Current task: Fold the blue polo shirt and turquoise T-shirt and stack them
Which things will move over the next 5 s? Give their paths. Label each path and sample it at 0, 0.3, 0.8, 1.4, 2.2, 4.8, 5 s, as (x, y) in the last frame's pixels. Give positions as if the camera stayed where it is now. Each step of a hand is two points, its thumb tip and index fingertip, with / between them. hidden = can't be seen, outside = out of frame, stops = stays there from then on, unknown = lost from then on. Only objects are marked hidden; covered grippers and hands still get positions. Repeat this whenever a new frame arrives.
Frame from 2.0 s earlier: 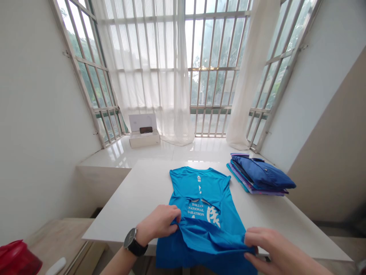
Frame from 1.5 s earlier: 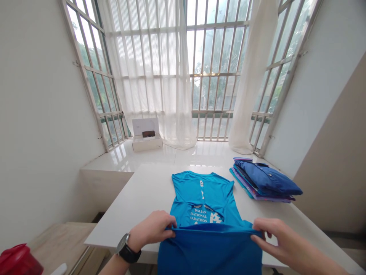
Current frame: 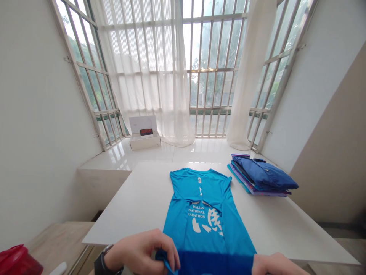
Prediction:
turquoise T-shirt: (204, 223) (204, 219) (203, 218) (200, 203) (200, 202) (197, 217) (200, 208)
left hand: outside (177, 208)/(178, 206) (177, 200)/(179, 196) (191, 197)/(188, 185) unknown

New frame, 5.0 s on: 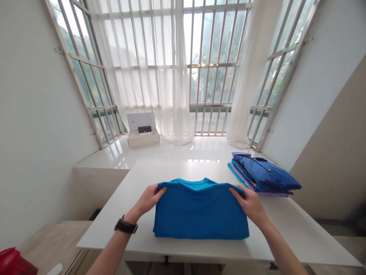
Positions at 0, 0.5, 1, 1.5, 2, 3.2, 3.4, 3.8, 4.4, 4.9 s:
turquoise T-shirt: (200, 210) (197, 204) (197, 204) (197, 202) (194, 197) (200, 188) (203, 188) (201, 185) (201, 188) (199, 185)
left hand: (166, 189)/(165, 196) (170, 181)/(166, 188) (168, 182)/(164, 188) (170, 184)/(174, 179) (175, 189)/(177, 186) (182, 211)/(187, 206) (185, 200)/(188, 202) (188, 187)/(189, 190) (196, 235)/(202, 213) (191, 210)/(196, 210)
right hand: (229, 189)/(229, 192) (219, 182)/(221, 188) (219, 183)/(219, 186) (215, 183)/(216, 182) (196, 213)/(195, 216) (196, 198)/(193, 198) (197, 192)/(193, 195) (189, 200)/(193, 199) (193, 186)/(195, 193) (193, 186)/(197, 192)

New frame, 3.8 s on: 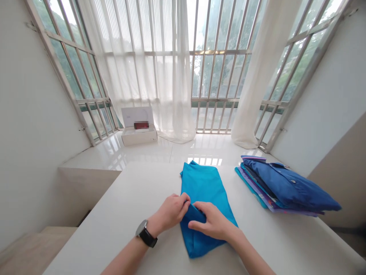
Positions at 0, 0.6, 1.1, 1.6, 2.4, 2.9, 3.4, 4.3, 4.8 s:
turquoise T-shirt: (206, 200) (206, 204) (203, 200) (204, 202) (204, 198) (205, 205) (203, 211) (194, 217) (197, 215)
left hand: (189, 202)/(190, 205) outside/(207, 242) (193, 235)/(199, 235) (197, 225)/(196, 226) (185, 220)/(183, 221) (201, 244)/(201, 230) (170, 203)/(171, 208) (179, 199)/(173, 200) (188, 212)/(184, 198)
right hand: (190, 221)/(195, 218) (195, 201)/(198, 208) (195, 201)/(200, 208) (203, 196)/(209, 203) (192, 240)/(189, 232) (209, 198)/(211, 205) (199, 234)/(196, 238) (212, 202)/(217, 213) (212, 211)/(222, 227)

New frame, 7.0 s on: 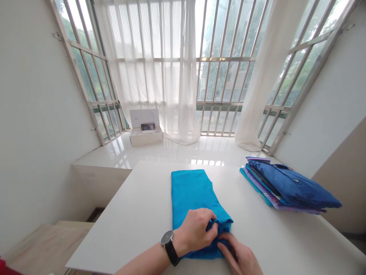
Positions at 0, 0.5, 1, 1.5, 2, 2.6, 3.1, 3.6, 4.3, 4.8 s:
turquoise T-shirt: (197, 206) (197, 206) (198, 208) (195, 211) (200, 221) (202, 226) (199, 205) (198, 202) (197, 202) (197, 200)
left hand: (215, 225)/(217, 223) (217, 233)/(217, 229) (228, 267)/(234, 237) outside/(222, 248) outside/(213, 252) outside/(207, 257) (206, 249)/(206, 227) (230, 253)/(222, 228) (214, 209)/(211, 214) (218, 217)/(220, 218)
right hand: (220, 245)/(218, 243) (217, 236)/(218, 242) unknown

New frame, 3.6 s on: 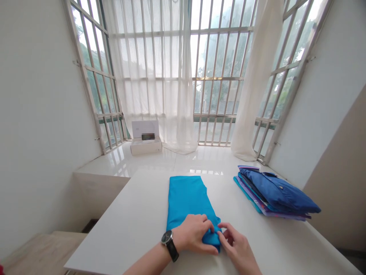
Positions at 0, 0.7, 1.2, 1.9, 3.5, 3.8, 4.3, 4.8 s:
turquoise T-shirt: (191, 208) (190, 206) (190, 204) (192, 208) (196, 230) (196, 199) (196, 192) (198, 193)
left hand: (219, 256)/(213, 232) (204, 213)/(202, 217) (207, 220)/(209, 221) (217, 247)/(215, 241) outside/(194, 259) (186, 229)/(195, 218) (185, 221)/(191, 207) (184, 204)/(183, 210)
right hand: (217, 230)/(216, 229) (208, 232)/(211, 235) (208, 224)/(208, 226) (224, 239)/(221, 223) unknown

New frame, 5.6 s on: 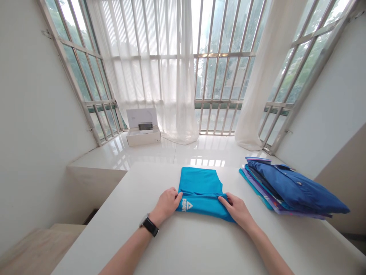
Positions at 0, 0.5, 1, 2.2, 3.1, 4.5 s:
left hand: (182, 192)/(178, 202) (183, 192)/(183, 195) (184, 192)/(182, 196) (200, 214)/(200, 196) (197, 214)/(196, 204) (190, 206)/(189, 197)
right hand: (219, 196)/(226, 205) (219, 197)/(223, 204) (220, 198)/(223, 204) (216, 200)/(216, 193) (211, 209)/(207, 199) (214, 212)/(215, 215)

